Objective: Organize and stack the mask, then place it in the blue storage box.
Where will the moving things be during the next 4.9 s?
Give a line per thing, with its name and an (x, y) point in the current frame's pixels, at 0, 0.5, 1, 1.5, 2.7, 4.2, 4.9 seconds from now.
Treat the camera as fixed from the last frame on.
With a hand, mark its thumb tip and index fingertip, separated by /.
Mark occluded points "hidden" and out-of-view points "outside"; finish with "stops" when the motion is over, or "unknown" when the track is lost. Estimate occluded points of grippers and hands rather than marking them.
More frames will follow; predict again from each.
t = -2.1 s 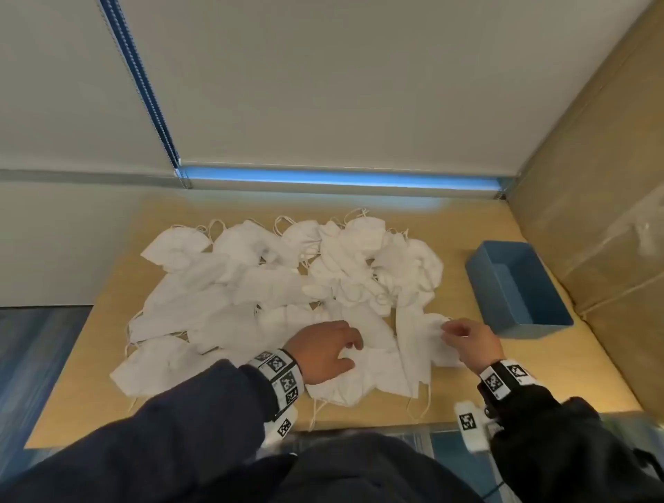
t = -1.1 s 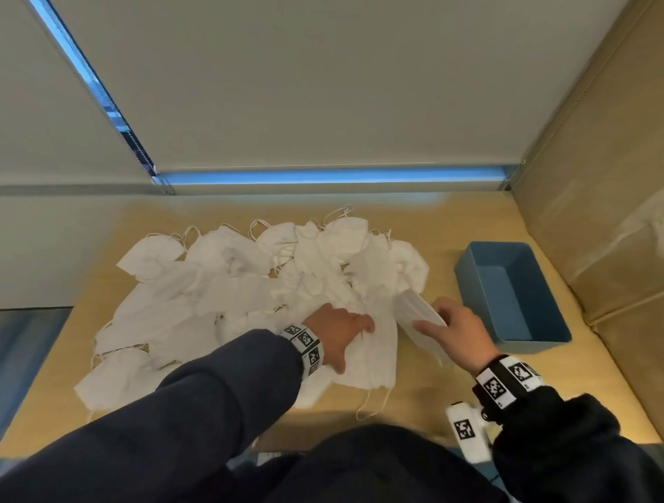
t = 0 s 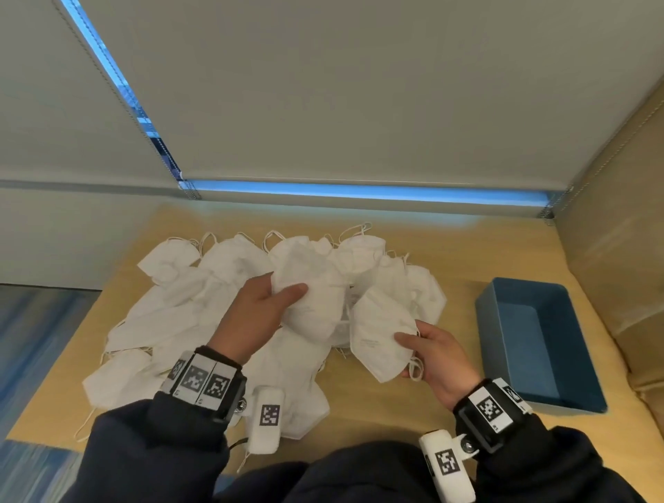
white folded mask: (381, 332) (357, 322) hidden hidden hidden hidden hidden
white folded mask: (310, 291) (345, 315) (331, 325) (346, 340) (544, 297) (493, 311) (490, 312)
left hand: (303, 283)/(312, 277) (337, 302)/(334, 297) (311, 312)/(317, 299) (324, 340)/(326, 314) (518, 269)/(534, 267) (478, 285)/(481, 272) (299, 402)/(321, 370)
right hand: (395, 336)/(388, 326) (368, 325)/(356, 310) (350, 355)/(357, 352) (382, 332)/(397, 339) (612, 299)/(607, 300) (549, 317)/(552, 312) (399, 350)/(389, 334)

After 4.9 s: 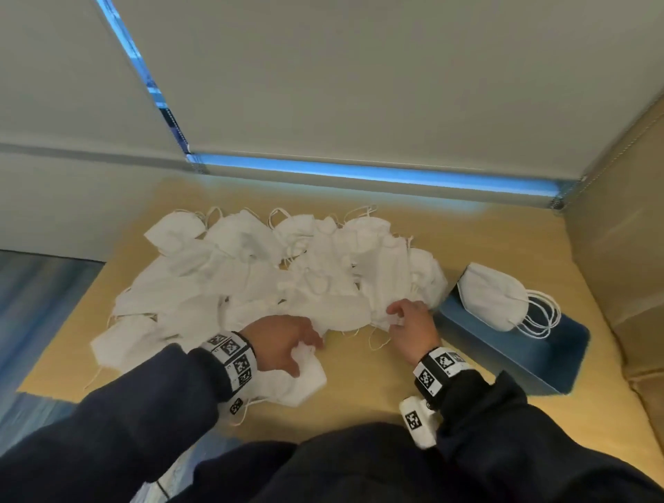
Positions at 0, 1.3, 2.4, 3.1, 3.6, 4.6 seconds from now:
white folded mask: (296, 375) (210, 302) (208, 298) (189, 266) (272, 283) (502, 308)
left hand: (298, 372)/(320, 344) (203, 321)/(197, 280) (201, 288)/(204, 266) (175, 259)/(183, 231) (253, 290)/(266, 231) (480, 286)/(494, 283)
right hand: (397, 329)/(389, 313) (339, 342)/(373, 306) (201, 308)/(238, 284) (174, 293)/(186, 266) (288, 301)/(306, 301) (566, 323)/(571, 323)

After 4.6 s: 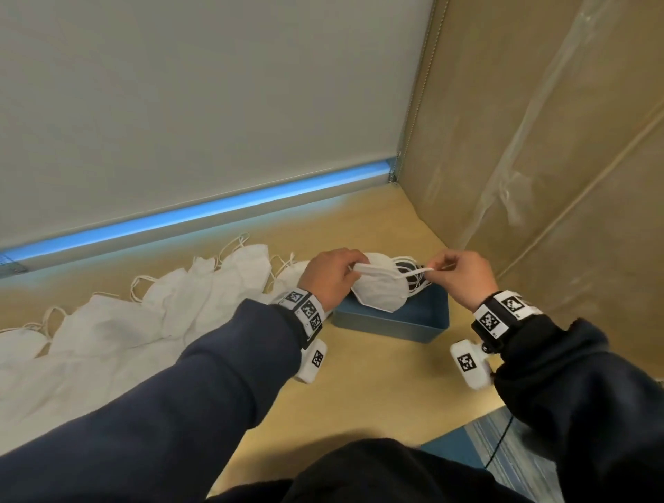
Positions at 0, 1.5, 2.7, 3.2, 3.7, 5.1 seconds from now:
white folded mask: (380, 283) (359, 286) (359, 286) (359, 286) (359, 286) hidden
white folded mask: hidden (144, 366) (85, 389) (88, 403) (173, 378) (373, 282)
left hand: (355, 272)/(365, 265) (128, 366)/(125, 340) (55, 393)/(49, 354) (57, 426)/(53, 339) (143, 380)/(148, 339) (342, 270)/(353, 255)
right hand: (425, 274)/(427, 273) (268, 321)/(286, 289) (149, 376)/(164, 384) (116, 419)/(120, 415) (199, 371)/(207, 358) (410, 267)/(417, 262)

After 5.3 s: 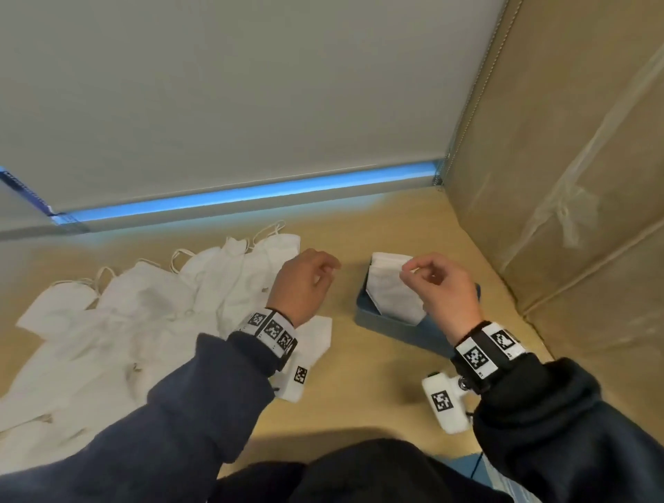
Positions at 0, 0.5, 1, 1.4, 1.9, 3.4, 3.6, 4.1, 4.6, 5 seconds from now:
white folded mask: (313, 337) (291, 344) (277, 337) (226, 354) (206, 358) (237, 337) (263, 323) (260, 324) (303, 326) (373, 290)
long flat white mask: (188, 434) (188, 434) (226, 391) hidden hidden hidden hidden hidden hidden hidden
left hand: (328, 274)/(339, 267) (168, 425)/(182, 399) (208, 384)/(213, 370) (147, 425)/(156, 388) (137, 389)/(140, 380) (170, 343)/(187, 288) (167, 318)/(188, 282) (246, 317)/(260, 274) (276, 328)/(297, 281) (343, 268)/(356, 248)
right hand: (403, 274)/(405, 272) (301, 345)/(296, 309) (286, 334)/(277, 327) (254, 357)/(224, 341) (207, 368)/(222, 321) (241, 334)/(245, 318) (266, 328)/(275, 311) (299, 364)/(292, 359) (332, 331)/(337, 324) (395, 284)/(398, 287)

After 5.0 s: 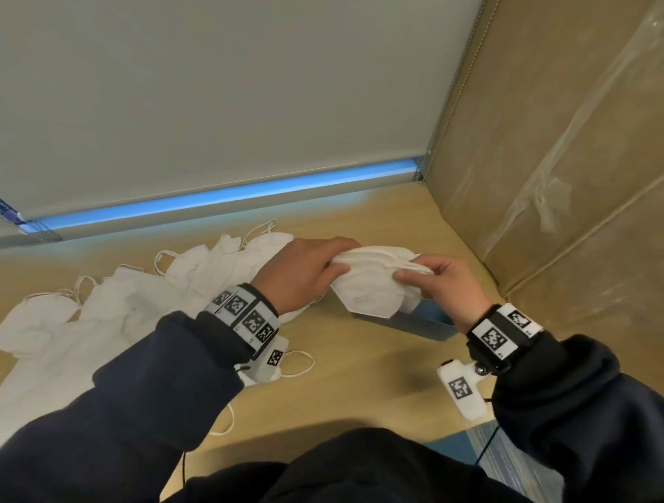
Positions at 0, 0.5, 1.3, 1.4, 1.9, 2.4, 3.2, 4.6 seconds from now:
white folded mask: (373, 281) (397, 278) (391, 274) stops
long flat white mask: hidden hidden hidden hidden (152, 380) (167, 324) hidden (282, 420)
left hand: (347, 261)/(357, 241) (377, 262)/(379, 258) (248, 311)/(252, 309) (195, 347)/(197, 341) (127, 469)/(110, 425) (125, 373)/(102, 378) (155, 419)/(169, 363) (108, 395)/(124, 361)
right hand: (396, 273)/(398, 276) (452, 275)/(453, 274) (332, 299)/(332, 300) (296, 329)/(298, 326) (248, 379)/(231, 356) (286, 314)/(284, 304) (252, 334)/(242, 324) (203, 266)/(203, 273)

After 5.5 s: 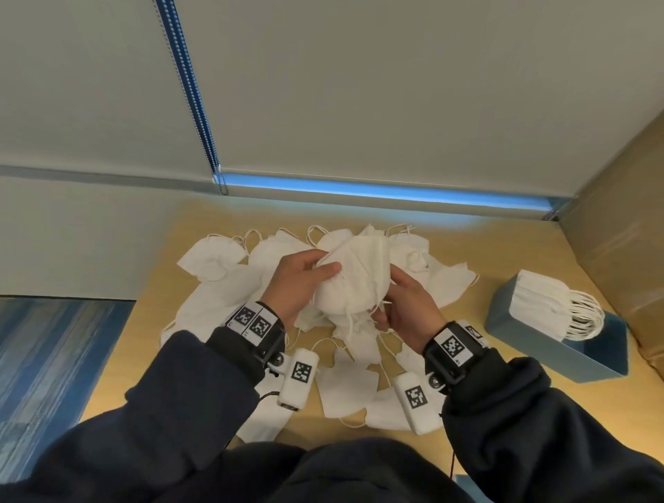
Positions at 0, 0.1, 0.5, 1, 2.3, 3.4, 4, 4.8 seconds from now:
white folded mask: (353, 274) (341, 274) (325, 276) (382, 278) (553, 310) (546, 307) stops
white folded mask: (265, 415) (265, 415) (265, 415) hidden hidden hidden (291, 411) (280, 315)
left hand: (336, 266)/(340, 259) (326, 267)/(326, 254) (306, 272)/(306, 253) (360, 279)/(365, 267) (532, 291)/(535, 284) (521, 296)/(519, 283) (286, 389)/(293, 362) (280, 309)/(260, 275)
right hand: (374, 286)/(362, 275) (380, 276)/(368, 290) (381, 298)/(384, 303) (403, 302)/(412, 306) (616, 314)/(611, 313) (595, 319)/(599, 309) (421, 410)/(408, 379) (340, 308)/(356, 272)

